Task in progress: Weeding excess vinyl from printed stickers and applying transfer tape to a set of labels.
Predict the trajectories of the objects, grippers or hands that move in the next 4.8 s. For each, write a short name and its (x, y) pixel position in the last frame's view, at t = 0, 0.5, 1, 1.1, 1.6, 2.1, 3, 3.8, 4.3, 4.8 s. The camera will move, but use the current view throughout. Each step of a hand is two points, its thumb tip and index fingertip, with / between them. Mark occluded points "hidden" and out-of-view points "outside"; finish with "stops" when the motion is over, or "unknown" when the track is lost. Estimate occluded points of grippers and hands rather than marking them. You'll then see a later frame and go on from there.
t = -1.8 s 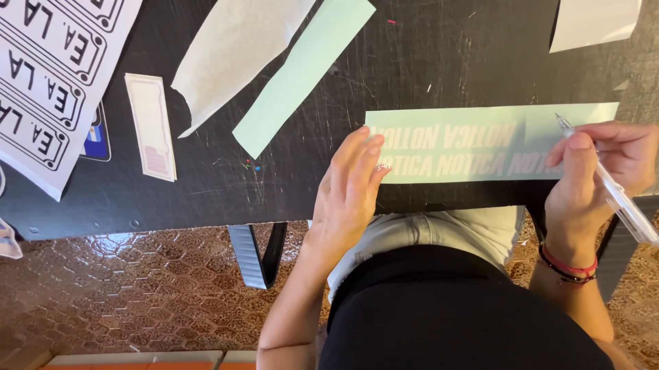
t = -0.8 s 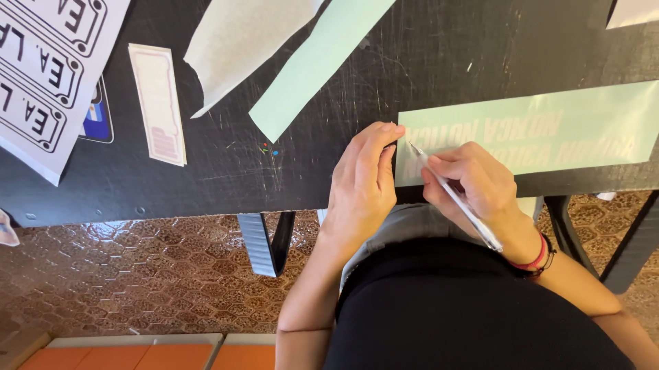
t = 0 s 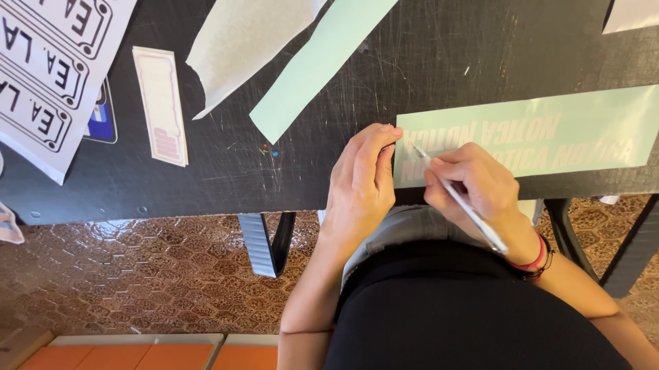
white weeding pen: (459, 199) (527, 242) (514, 253) (511, 249) (517, 232) (508, 240) (530, 229) (532, 210) (508, 238) (522, 233)
left hand: (391, 145)/(393, 129) (424, 211)/(386, 201) (450, 212)/(427, 232) (453, 212)/(433, 235) (460, 216)/(442, 236) (446, 208)/(453, 239) (468, 198)/(437, 197) (451, 211)/(414, 185) (445, 198)/(428, 210) (470, 219)/(445, 198)
right hand: (427, 171)/(433, 165) (492, 219)/(497, 217) (454, 224)/(491, 229) (456, 217)/(492, 222) (469, 202)/(500, 207) (458, 218)/(481, 217) (471, 200)/(514, 204) (485, 182)/(514, 185) (455, 220)/(480, 224) (472, 205)/(493, 209)

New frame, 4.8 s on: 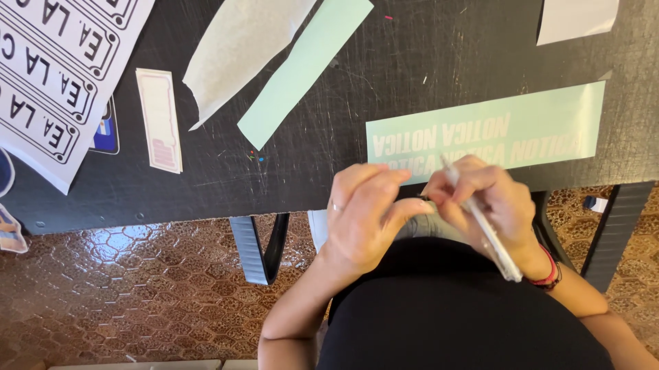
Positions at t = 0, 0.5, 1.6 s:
white weeding pen: (480, 218) (495, 196) (551, 182)
left hand: (430, 205)/(402, 185) (352, 189)/(402, 144) (368, 165)/(435, 154)
right hand: (436, 197)/(453, 198) (465, 158)/(483, 188) (524, 140)/(540, 162)

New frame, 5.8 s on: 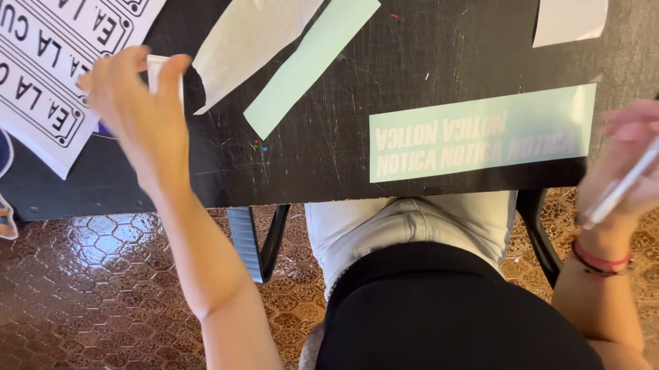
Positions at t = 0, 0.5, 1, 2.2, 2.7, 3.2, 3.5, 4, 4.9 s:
white weeding pen: (624, 183) (597, 164) (554, 156) (649, 198) (643, 203) (637, 207) (631, 203) (632, 202) outside
translucent white transfer tape strip: (252, 39) (261, 38) (310, 82) (496, 151) (515, 164) (512, 149) (510, 148) (510, 148) (542, 123)
left hand: (180, 58)/(152, 60) (191, 52)/(189, 58) (35, 193)/(102, 166) (338, 147)/(324, 135) (382, 188)/(364, 168) (370, 161)/(358, 156) (370, 160)/(358, 155) (369, 160)/(357, 155) (487, 118)/(520, 95)
right hand: (638, 115)/(631, 115) (585, 122)/(605, 131) (532, 144)/(540, 109) (624, 133)/(647, 117) (635, 157)/(619, 180) (608, 140)/(609, 142) (602, 139)/(615, 138) (604, 139)/(607, 141) (658, 144)/outside

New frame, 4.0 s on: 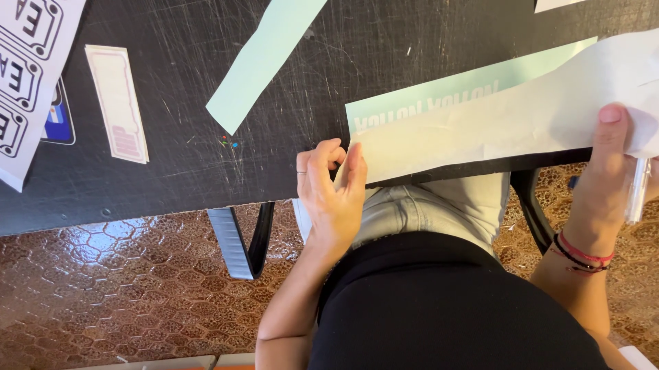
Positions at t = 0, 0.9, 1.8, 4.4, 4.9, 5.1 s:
white weeding pen: (639, 177) outside (558, 266) hidden hidden hidden
translucent white transfer tape strip: (507, 124) (546, 101) (613, 159) hidden (81, 85) (91, 90)
left hand: (353, 147)/(339, 144) (482, 99)/(523, 72) (481, 211)/(550, 208) (51, 192)/outside outside outside
right hand: (611, 108)/(613, 109) outside (549, 195)/(537, 230) unknown

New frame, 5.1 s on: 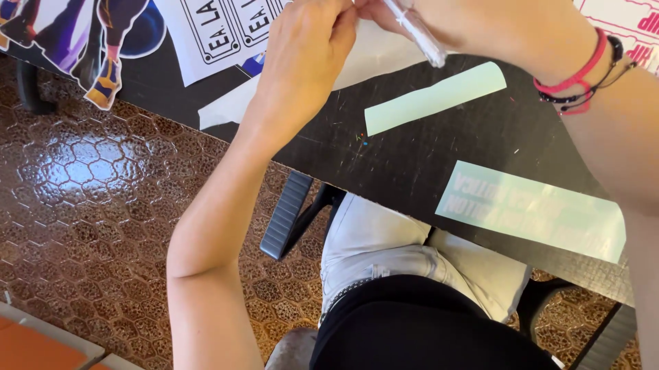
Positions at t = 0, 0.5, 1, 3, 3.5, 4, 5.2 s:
white weeding pen: hidden (433, 77) (447, 80) (654, 283) (608, 265) (618, 264) (563, 300)
translucent white transfer tape strip: (369, 57) (372, 69) (350, 78) (549, 226) (554, 229) (544, 217) (473, 252)
left hand: (344, 15)/(332, 36) (358, 29)/(347, 46) (357, 42)/(359, 48) unknown

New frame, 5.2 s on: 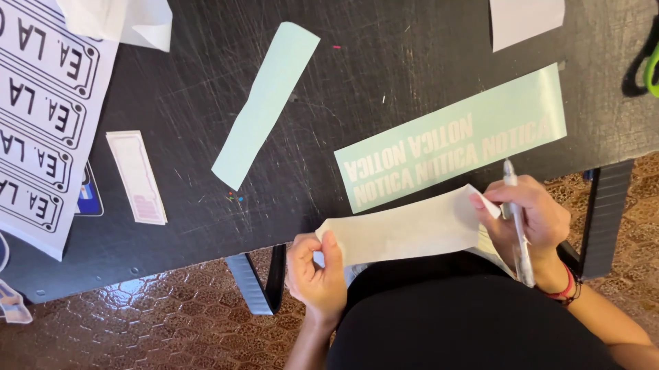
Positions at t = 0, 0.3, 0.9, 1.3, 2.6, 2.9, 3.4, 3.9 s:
white weeding pen: (517, 222) (508, 233) (457, 190) (451, 189) (450, 188) stops
translucent white transfer tape strip: (404, 231) (395, 250) (357, 217) (353, 213) (352, 213) (354, 208) (344, 215) (339, 215)
left hand: (327, 237)/(322, 247) (321, 260)/(320, 274) (289, 225)/(287, 239) (284, 218)/(282, 233) (284, 220)/(281, 233) (351, 234)/(333, 218) (444, 225)/(407, 183) (429, 228)/(389, 191)
right hand: (475, 199)/(492, 195) (464, 215)/(474, 218) (422, 168)/(433, 168) (420, 165)/(427, 168) (418, 165)/(424, 168) stops

